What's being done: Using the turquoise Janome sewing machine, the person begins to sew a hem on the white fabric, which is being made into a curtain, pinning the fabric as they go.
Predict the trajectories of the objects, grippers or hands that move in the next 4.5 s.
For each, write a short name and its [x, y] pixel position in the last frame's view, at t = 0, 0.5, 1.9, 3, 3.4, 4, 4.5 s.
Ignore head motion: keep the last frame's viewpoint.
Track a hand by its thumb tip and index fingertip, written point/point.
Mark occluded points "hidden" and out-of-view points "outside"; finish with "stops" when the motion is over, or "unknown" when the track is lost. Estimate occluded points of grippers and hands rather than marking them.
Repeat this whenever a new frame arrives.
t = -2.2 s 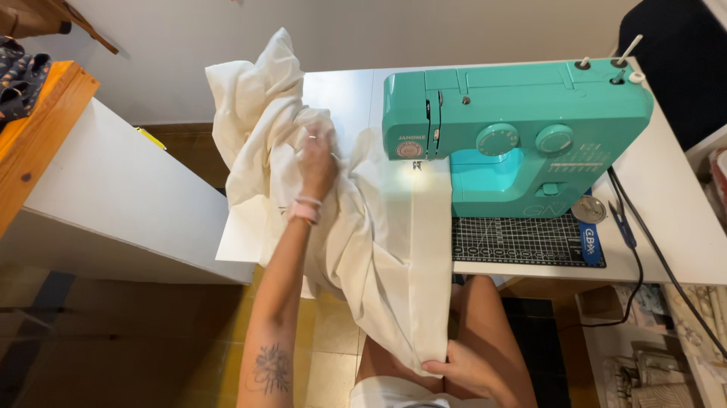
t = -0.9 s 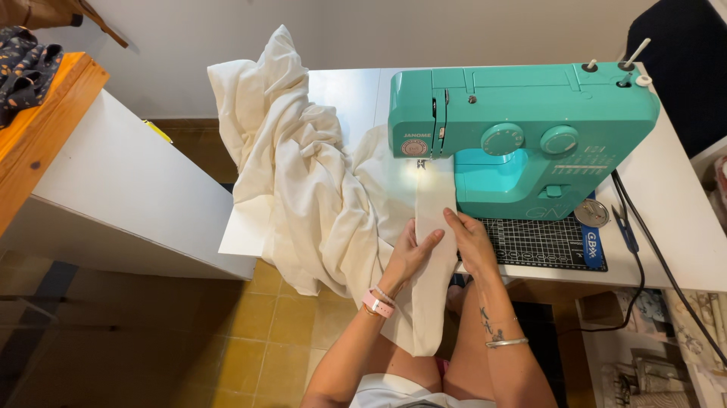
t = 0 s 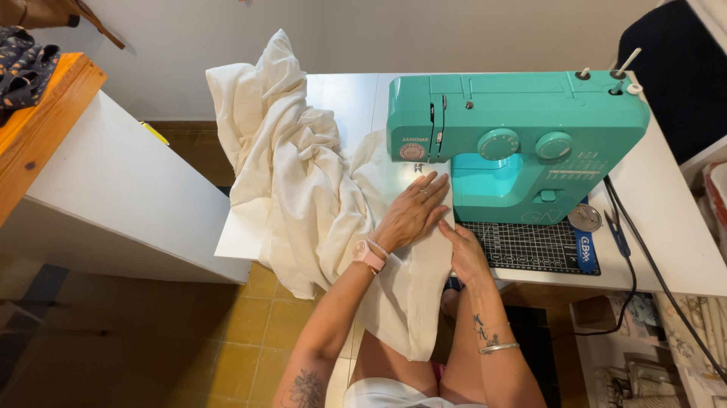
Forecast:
left hand: [448, 204]/[451, 181] [451, 213]/[456, 180] [446, 218]/[455, 187] [445, 216]/[449, 185] [424, 199]/[419, 177] [432, 223]/[435, 222] [437, 231]/[437, 245]
right hand: [438, 219]/[428, 219] [432, 247]/[429, 241] [430, 240]/[426, 235] [454, 216]/[455, 213] [444, 175]/[448, 163] [467, 223]/[442, 229] [445, 225]/[439, 228]

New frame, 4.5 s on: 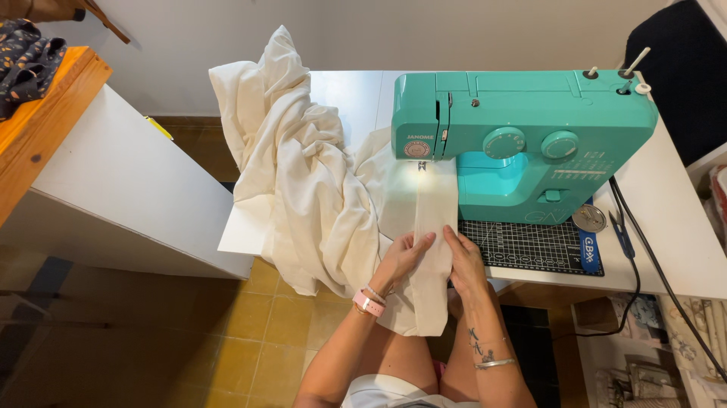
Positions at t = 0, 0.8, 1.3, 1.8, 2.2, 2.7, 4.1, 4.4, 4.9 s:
white curtain fabric: [338, 201] [338, 201] [360, 200] [346, 192] [340, 197] [338, 197] [339, 202] [339, 203] [343, 206]
left hand: [436, 231]/[435, 245] [386, 166]/[377, 154] [386, 104]/[380, 105] [425, 200]/[432, 186] [441, 208]/[453, 181] [420, 208]/[424, 181] [424, 199]/[424, 174] [424, 198]/[424, 173] [330, 156]/[295, 134]
right hand: [444, 225]/[438, 227] [436, 236]/[432, 234] [433, 246]/[431, 242] [433, 239]/[430, 241] [431, 248]/[428, 249] [445, 227]/[445, 221] [443, 206]/[448, 170] [452, 206]/[454, 174] [448, 230]/[445, 209]

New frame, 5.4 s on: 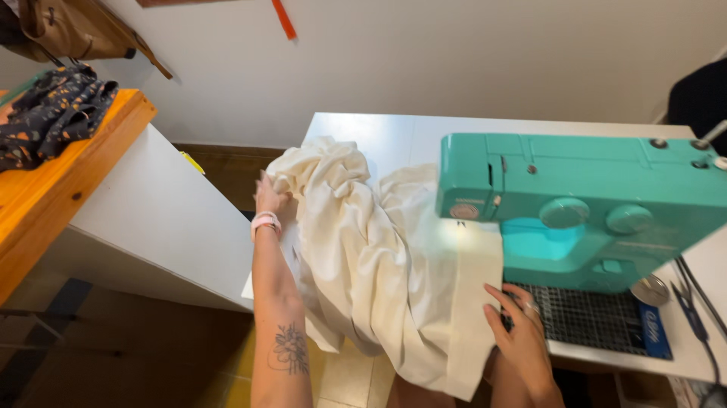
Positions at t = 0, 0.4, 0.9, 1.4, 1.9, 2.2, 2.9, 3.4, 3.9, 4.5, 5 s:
white curtain fabric: [375, 255] [367, 250] [355, 268] [338, 231] [389, 238] [392, 239] [390, 238] [405, 235] [409, 222] [391, 237] [385, 245]
left hand: [287, 191]/[261, 175] [278, 108]/[274, 98] [279, 212]/[267, 195] [262, 91]/[237, 64] [394, 168]/[376, 145] [396, 243]/[353, 199] [382, 216]/[376, 189] [468, 154]/[483, 150] [458, 165]/[468, 159] [417, 224]/[423, 211] [459, 247]/[459, 230]
right hand: [487, 309]/[482, 288] [386, 262]/[390, 226] [301, 172]/[284, 160] [310, 227]/[309, 183] [470, 360]/[463, 351] [478, 317]/[496, 294] [475, 337]/[466, 321] [463, 371]/[457, 362] [469, 379]/[469, 367] outside [485, 362]/[481, 358]

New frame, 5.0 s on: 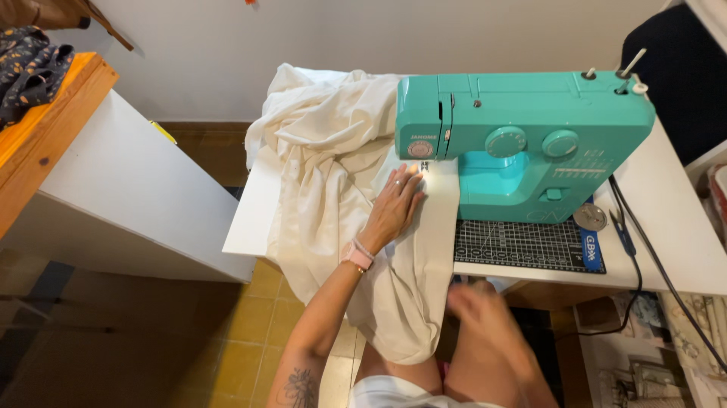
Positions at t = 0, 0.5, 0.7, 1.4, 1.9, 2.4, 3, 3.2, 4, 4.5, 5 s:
left hand: [422, 195]/[422, 179] [424, 190]/[423, 178] [426, 191]/[423, 178] [423, 189]/[421, 175] [423, 192]/[418, 184] [421, 193]/[419, 182] [423, 190]/[418, 180] [422, 190]/[417, 178] [379, 220]/[371, 209] [432, 238]/[418, 232] [430, 191]/[429, 179]
right hand: [452, 301]/[449, 297] [434, 182]/[443, 162] [428, 188]/[437, 166] [426, 186]/[436, 163] [429, 195]/[436, 172] [430, 193]/[438, 171] [428, 188]/[439, 166] [445, 193]/[450, 179] [442, 339]/[430, 335] [445, 342]/[438, 334] [437, 189]/[447, 165]

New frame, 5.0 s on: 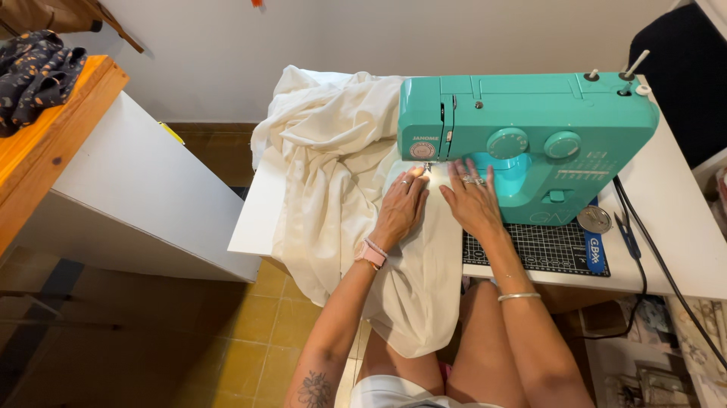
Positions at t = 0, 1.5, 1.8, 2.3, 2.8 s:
right hand: [438, 188]/[448, 164] [452, 182]/[459, 162] [452, 199]/[454, 177] stops

